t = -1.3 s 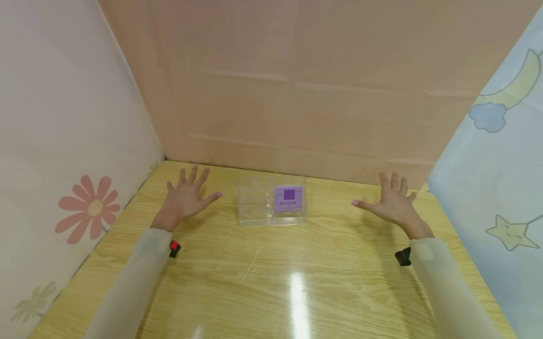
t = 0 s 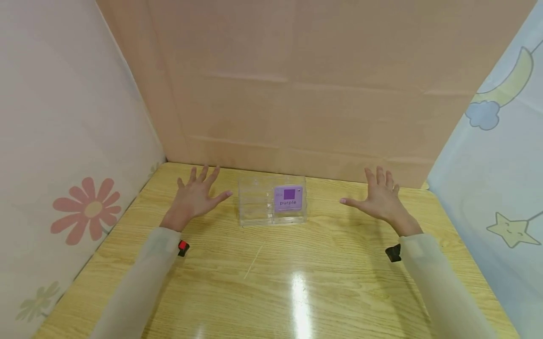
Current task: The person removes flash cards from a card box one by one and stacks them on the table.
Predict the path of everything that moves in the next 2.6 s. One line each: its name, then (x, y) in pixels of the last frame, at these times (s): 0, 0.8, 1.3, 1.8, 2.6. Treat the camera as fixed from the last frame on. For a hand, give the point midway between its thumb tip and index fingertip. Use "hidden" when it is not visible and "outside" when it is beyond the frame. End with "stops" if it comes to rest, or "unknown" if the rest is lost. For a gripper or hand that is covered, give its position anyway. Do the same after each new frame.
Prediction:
left hand: (227, 179) (237, 177) (239, 177) (243, 176) (252, 179)
right hand: (361, 184) (351, 185) (346, 185) unknown

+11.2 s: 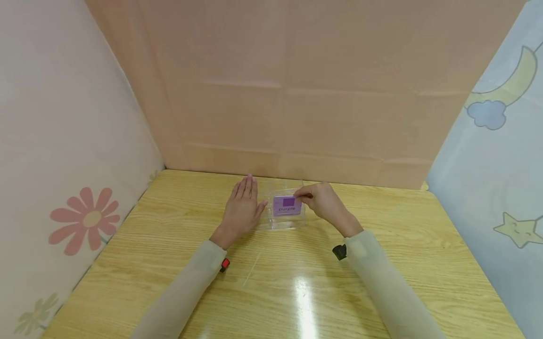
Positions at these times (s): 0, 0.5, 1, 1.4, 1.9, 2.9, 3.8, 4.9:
flash card with a purple square and the word purple: (288, 206) (287, 206) (287, 206) (288, 205) (289, 202) (293, 199) (303, 205) (316, 214)
right hand: (301, 199) (300, 199) (301, 200) (302, 200) (303, 196) (308, 191) (319, 196) (334, 205)

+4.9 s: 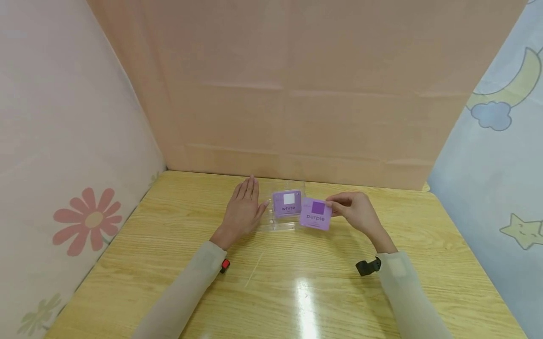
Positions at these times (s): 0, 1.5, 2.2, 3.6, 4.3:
flash card with a purple square and the word purple: (316, 214) (330, 225) (333, 229) stops
right hand: (334, 205) (347, 214) (347, 219) (349, 223) (348, 224)

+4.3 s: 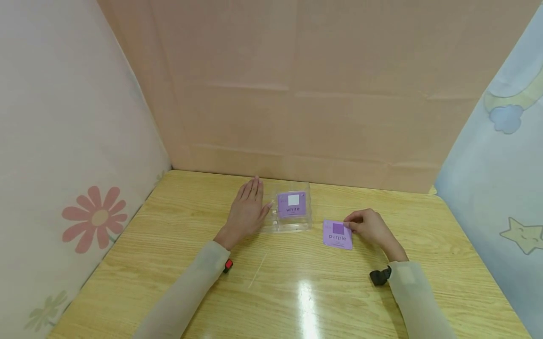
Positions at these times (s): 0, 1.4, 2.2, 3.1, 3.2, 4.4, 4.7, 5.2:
right hand: (352, 226) (352, 224) (352, 221) (347, 219) (346, 219) (338, 208) (335, 206) (331, 203)

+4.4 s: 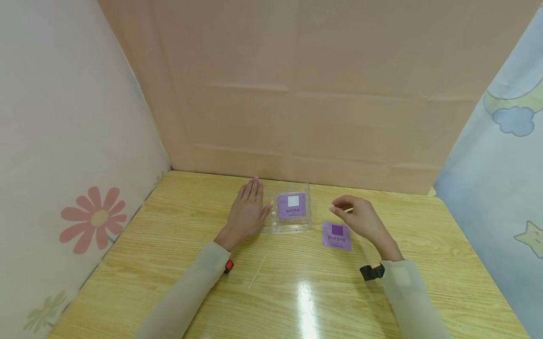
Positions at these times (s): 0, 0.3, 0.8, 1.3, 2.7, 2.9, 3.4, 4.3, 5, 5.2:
right hand: (337, 209) (335, 207) (331, 204) (328, 203) (316, 201) (314, 201) (312, 201) (305, 202) (301, 204) (301, 204)

